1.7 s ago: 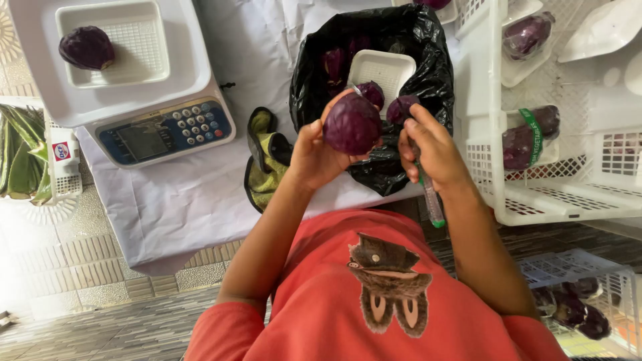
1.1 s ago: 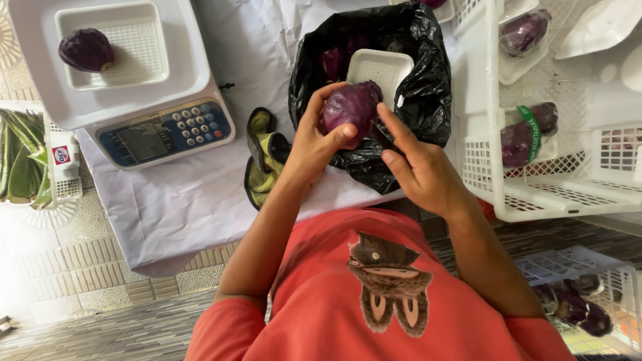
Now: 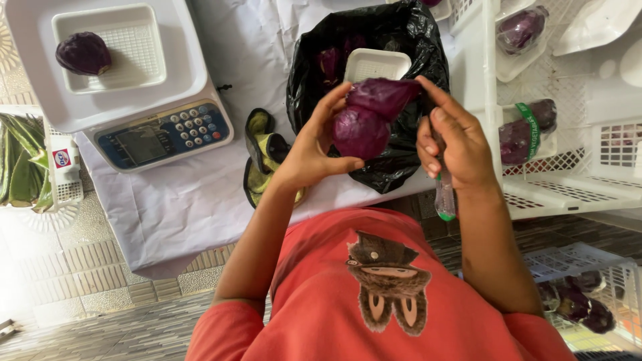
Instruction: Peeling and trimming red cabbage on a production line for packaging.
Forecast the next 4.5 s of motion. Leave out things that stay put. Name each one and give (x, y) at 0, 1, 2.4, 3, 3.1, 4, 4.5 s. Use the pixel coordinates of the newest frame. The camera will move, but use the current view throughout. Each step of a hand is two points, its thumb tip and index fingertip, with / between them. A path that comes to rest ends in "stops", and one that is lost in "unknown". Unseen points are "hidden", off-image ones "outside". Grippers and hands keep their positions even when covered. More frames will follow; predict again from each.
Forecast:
red cabbage head: (361, 127) (341, 120) (349, 125) (346, 128) (347, 127) (352, 132) (356, 144)
knife with clear and green handle: (440, 175) (463, 145) (379, 155) (378, 161) (378, 157) (392, 148) (395, 146)
small purple cabbage leaf: (385, 95) (469, 66) hidden hidden hidden hidden hidden
left hand: (363, 165)/(345, 85) (312, 102)/(364, 103) (326, 110)/(364, 128) (329, 124)/(356, 101) (329, 119)/(360, 110) (331, 130)/(356, 110) (338, 112)/(378, 146)
right hand: (438, 112)/(424, 78) (496, 97)/(492, 67) (383, 165)/(378, 109) (379, 168)/(373, 110) (385, 170)/(378, 115) (387, 151)/(379, 113) (396, 151)/(381, 119)

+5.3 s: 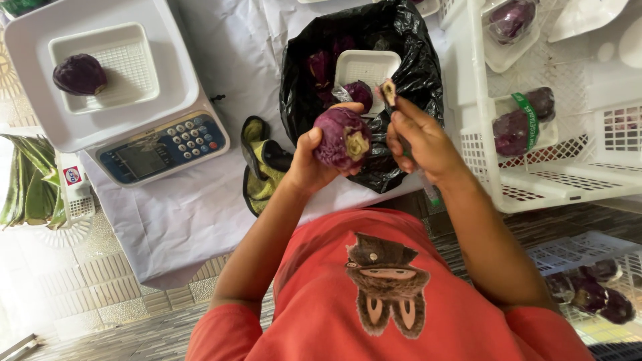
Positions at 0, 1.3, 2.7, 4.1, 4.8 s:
red cabbage head: (341, 138) (339, 133) (332, 124) (323, 122) (335, 128)
knife with clear and green handle: (413, 160) (364, 161) (366, 153) (384, 181) (370, 165)
left hand: (315, 131)/(359, 104) (320, 113)/(351, 103) (313, 121)/(327, 86) (296, 126)/(304, 89) (311, 116)/(340, 90)
right hand: (400, 114)/(385, 92) (372, 172)/(352, 134) (377, 166)/(369, 120) (381, 156)/(355, 123) (382, 176)/(368, 124)

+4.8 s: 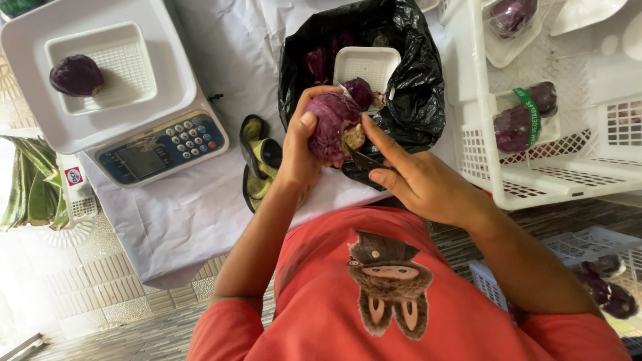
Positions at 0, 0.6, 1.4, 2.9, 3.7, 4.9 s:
red cabbage head: (333, 126) (328, 121) (327, 120) (340, 110) (348, 133) (359, 150)
knife with clear and green handle: (369, 163) (381, 162) (366, 154) (385, 109) (391, 132) (391, 132)
left hand: (308, 115)/(338, 88) (301, 113)/(319, 93) (308, 129)/(306, 93) (299, 99)/(365, 106) (340, 137)/(360, 95) (372, 166)/(369, 116)
right hand: (381, 175)/(367, 123) (387, 149)/(361, 121) (372, 164)/(352, 122) (383, 120)/(391, 95) (370, 136)/(368, 116) (375, 141)/(362, 121)

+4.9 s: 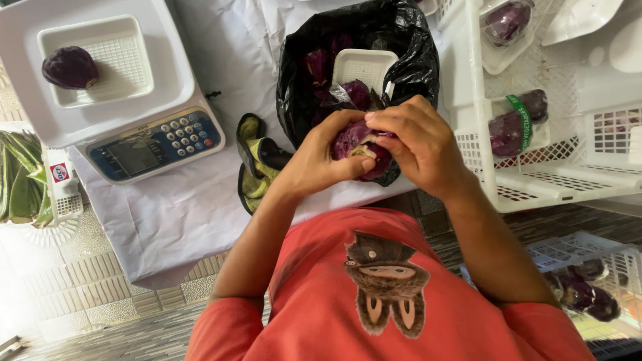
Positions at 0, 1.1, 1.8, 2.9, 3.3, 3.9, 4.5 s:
red cabbage head: (361, 149) (379, 145) (365, 138) (362, 145) (366, 149) (374, 135) (366, 129)
large purple cabbage leaf: hidden (412, 113) (416, 122) hidden hidden (411, 129) (436, 121)
left hand: (373, 166)/(371, 117) (371, 184)/(370, 106) (378, 168)/(364, 100) (379, 184)/(374, 111) (377, 184)/(376, 114) (397, 172)/(360, 96) (337, 136)/(369, 109)
right hand: (378, 141)/(365, 121) (440, 101)/(425, 112) (434, 91)/(420, 106) (386, 130)/(386, 123) (378, 136)/(372, 124) (409, 117)/(406, 116) (458, 87)/(441, 85)

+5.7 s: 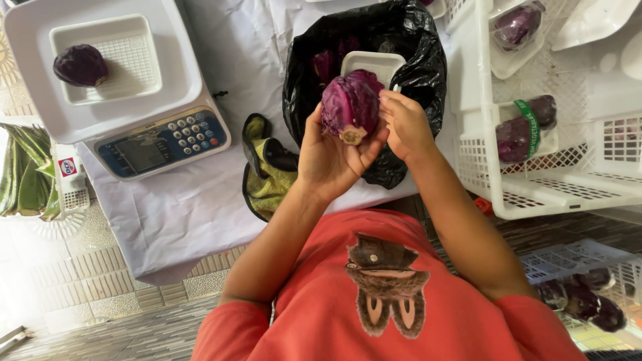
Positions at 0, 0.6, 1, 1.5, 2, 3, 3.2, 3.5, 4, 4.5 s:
red cabbage head: (350, 108) (363, 107) (371, 111) (372, 122) (373, 138) (363, 145) (370, 151) (368, 142) (368, 135) (369, 132)
left hand: (320, 99)/(367, 106) (328, 106)/(374, 106) (332, 114)/(365, 100) (383, 158)/(346, 93) (389, 173)/(364, 103) (382, 173)/(363, 118) (384, 186)/(370, 121) (385, 175)/(372, 110) (380, 159)/(360, 105) (394, 164)/(362, 112)
right hand: (381, 95)/(378, 90) (411, 103)/(400, 88) (418, 107)/(407, 86) (392, 136)/(399, 101) (392, 139)/(393, 120) (395, 138)/(388, 139) (403, 131)/(400, 126) (409, 131)/(404, 126) (427, 107)/(421, 80) (398, 138)/(399, 100)

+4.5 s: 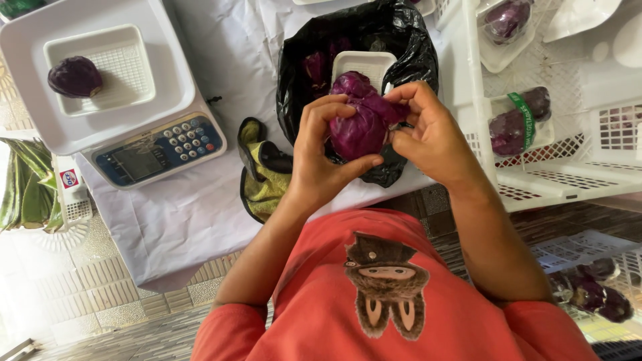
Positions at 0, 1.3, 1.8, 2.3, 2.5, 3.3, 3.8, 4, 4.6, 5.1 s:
red cabbage head: (358, 129) (362, 136) (362, 141) (361, 145) (360, 143) (369, 149) (371, 135) (369, 119) (420, 122) (429, 141)
left hand: (383, 160)/(349, 110) (387, 174)/(340, 97) (384, 177)/(341, 100) (383, 182)/(350, 106) (384, 179)/(351, 106) (390, 184)/(369, 117) (372, 141)/(365, 101) (345, 109)/(369, 99) (450, 148)/(410, 100) (457, 154)/(425, 117)
right hand: (388, 135)/(386, 96) (398, 140)/(393, 114) (388, 135)/(390, 123) (390, 153)/(383, 119) (394, 144)/(382, 121) (397, 155)/(390, 130) (413, 130)/(426, 119) (433, 115)/(443, 110) (445, 108)/(433, 86) (456, 146)/(420, 103)

